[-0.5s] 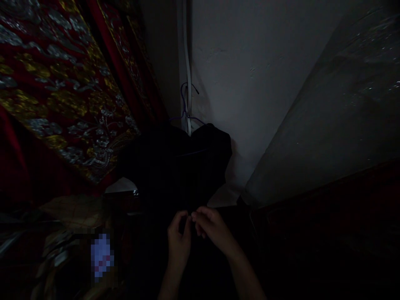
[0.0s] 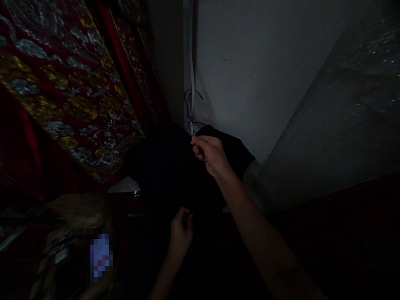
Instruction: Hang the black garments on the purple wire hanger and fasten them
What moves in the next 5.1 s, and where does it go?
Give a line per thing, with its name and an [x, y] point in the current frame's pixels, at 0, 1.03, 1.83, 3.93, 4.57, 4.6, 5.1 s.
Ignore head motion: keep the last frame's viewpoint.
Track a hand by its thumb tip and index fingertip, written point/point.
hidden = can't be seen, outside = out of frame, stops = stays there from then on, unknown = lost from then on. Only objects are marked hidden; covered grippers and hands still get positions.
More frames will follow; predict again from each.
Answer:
black short-sleeved garment: [184, 200] [178, 215] [195, 236] [199, 203] [205, 197] [205, 197] [172, 224]
purple wire hanger: [191, 124] [191, 124] [191, 124] [188, 123] [186, 113] [185, 112] [159, 163]
right hand: [189, 135]/[191, 145] [191, 199]/[195, 210] [208, 197]/[206, 200] unknown

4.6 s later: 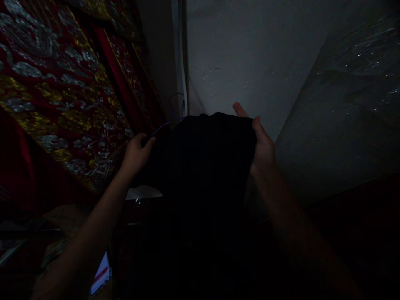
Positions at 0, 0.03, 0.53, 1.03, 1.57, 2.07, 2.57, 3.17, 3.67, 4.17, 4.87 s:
black short-sleeved garment: [200, 204] [200, 204] [166, 234] [192, 218] [189, 207] [185, 206] [184, 204] [194, 211] [181, 208] [184, 227] [211, 246]
purple wire hanger: [176, 122] [175, 121] [146, 174] [205, 148] [188, 136] stops
left hand: [154, 137]/[152, 141] [154, 137]/[152, 141] [172, 153]/[176, 165] [152, 180]/[168, 186] [173, 208]/[168, 203] [172, 218]/[163, 214] [193, 229]/[195, 236] [194, 196]/[188, 181] [155, 144]/[157, 147] unknown
right hand: [251, 111]/[230, 104] [251, 110]/[230, 103] [191, 192]/[190, 163] [231, 181]/[238, 158] [215, 194]/[218, 169] [196, 218]/[197, 230] [189, 214]/[191, 231] [195, 157]/[195, 169] [195, 173]/[196, 184] [199, 214]/[200, 230] [221, 182]/[217, 183]

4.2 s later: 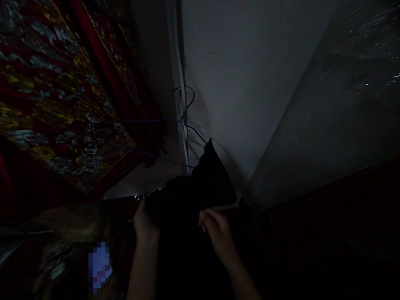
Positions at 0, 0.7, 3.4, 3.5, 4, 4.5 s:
black short-sleeved garment: [184, 225] [214, 243] [188, 228] [170, 234] [175, 227] [185, 193]
purple wire hanger: [182, 131] [182, 131] [165, 149] [165, 165] [149, 170] [176, 107]
right hand: [200, 211]/[202, 227] [223, 177]/[218, 178] [208, 278]/[188, 233] [205, 296]/[182, 243] [219, 166]/[216, 158] [232, 112]/[227, 125]

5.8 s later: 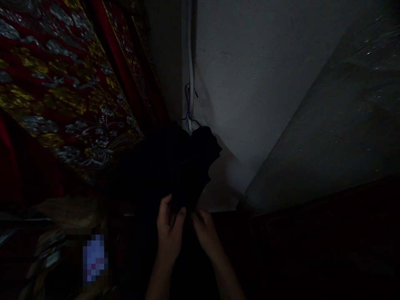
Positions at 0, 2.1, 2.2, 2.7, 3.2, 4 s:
black short-sleeved garment: [172, 187] [177, 212] [181, 216] [190, 246] [185, 229] [183, 220]
left hand: [181, 208]/[177, 197] [135, 187]/[140, 187] [149, 192]/[153, 193] [190, 190]/[197, 190] [187, 200]/[190, 184] [150, 156]/[154, 155]
right hand: [188, 209]/[189, 217] [187, 208]/[188, 224] [197, 206]/[201, 224] [193, 203]/[189, 202] [204, 148]/[197, 142] [206, 155]/[213, 165]

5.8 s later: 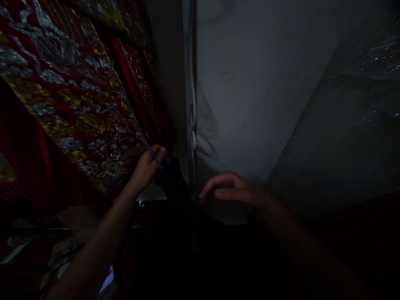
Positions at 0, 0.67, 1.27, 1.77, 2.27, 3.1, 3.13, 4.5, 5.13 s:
black short-sleeved garment: [184, 238] [188, 215] [193, 206] [185, 210] [185, 208] [188, 206] [188, 206] [183, 224] [205, 253]
purple wire hanger: [157, 162] [203, 144] [194, 138] stops
right hand: [212, 189]/[199, 190] [230, 173]/[237, 152] [210, 175]/[199, 145] [201, 204]/[196, 215] [192, 204]/[189, 203] [201, 188]/[199, 197] [202, 180]/[200, 189] [206, 205]/[206, 221] [230, 211]/[224, 210]

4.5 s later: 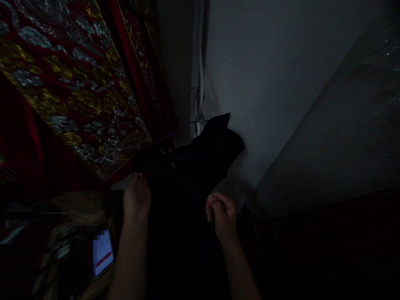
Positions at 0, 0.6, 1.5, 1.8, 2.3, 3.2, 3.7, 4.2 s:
black short-sleeved garment: [184, 212] [205, 240] [194, 228] [195, 221] [198, 224] [207, 208] [206, 209] [208, 204]
purple wire hanger: [198, 127] [198, 127] [198, 127] [198, 127] [198, 127] [204, 122] [201, 125] [201, 124]
left hand: [143, 173]/[143, 178] [208, 193]/[209, 196] [178, 200]/[177, 202] [156, 174]/[153, 181] [159, 172]/[153, 181] [174, 133]/[180, 130] [179, 132]/[182, 129] [163, 138]/[164, 138]
right hand: [209, 195]/[207, 210] [231, 201]/[225, 200] [213, 146]/[211, 150] [228, 151]/[231, 159] [233, 153]/[238, 163] [266, 141]/[267, 139] unknown

